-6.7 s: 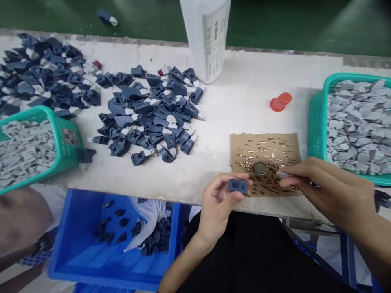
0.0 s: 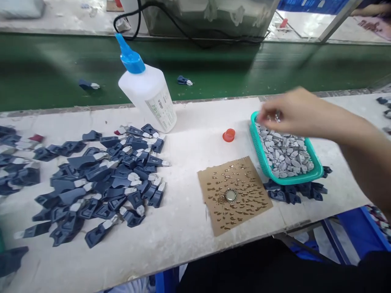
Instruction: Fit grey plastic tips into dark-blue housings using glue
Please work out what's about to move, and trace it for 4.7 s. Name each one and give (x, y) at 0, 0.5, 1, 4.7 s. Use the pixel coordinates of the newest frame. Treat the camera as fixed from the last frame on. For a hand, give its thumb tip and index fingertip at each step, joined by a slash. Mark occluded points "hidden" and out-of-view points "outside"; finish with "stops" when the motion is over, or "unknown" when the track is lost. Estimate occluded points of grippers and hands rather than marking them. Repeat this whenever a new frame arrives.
grey plastic tip: hidden (279, 171) (290, 183) hidden
right hand: (254, 127)/(254, 129) (281, 174)/(280, 172) (282, 188)/(281, 180) (298, 174)/(291, 170)

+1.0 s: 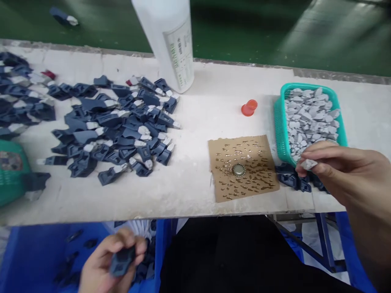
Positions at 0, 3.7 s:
left hand: (143, 253)/(130, 245) (145, 227)/(151, 228)
right hand: (301, 166)/(302, 158) (326, 154)/(317, 150)

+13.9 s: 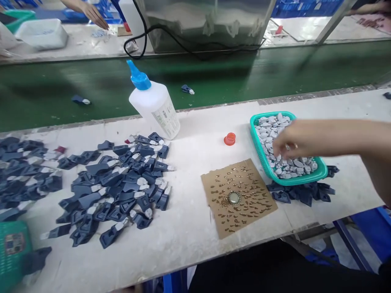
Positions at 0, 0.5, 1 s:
grey plastic tip: hidden (283, 170) (296, 171)

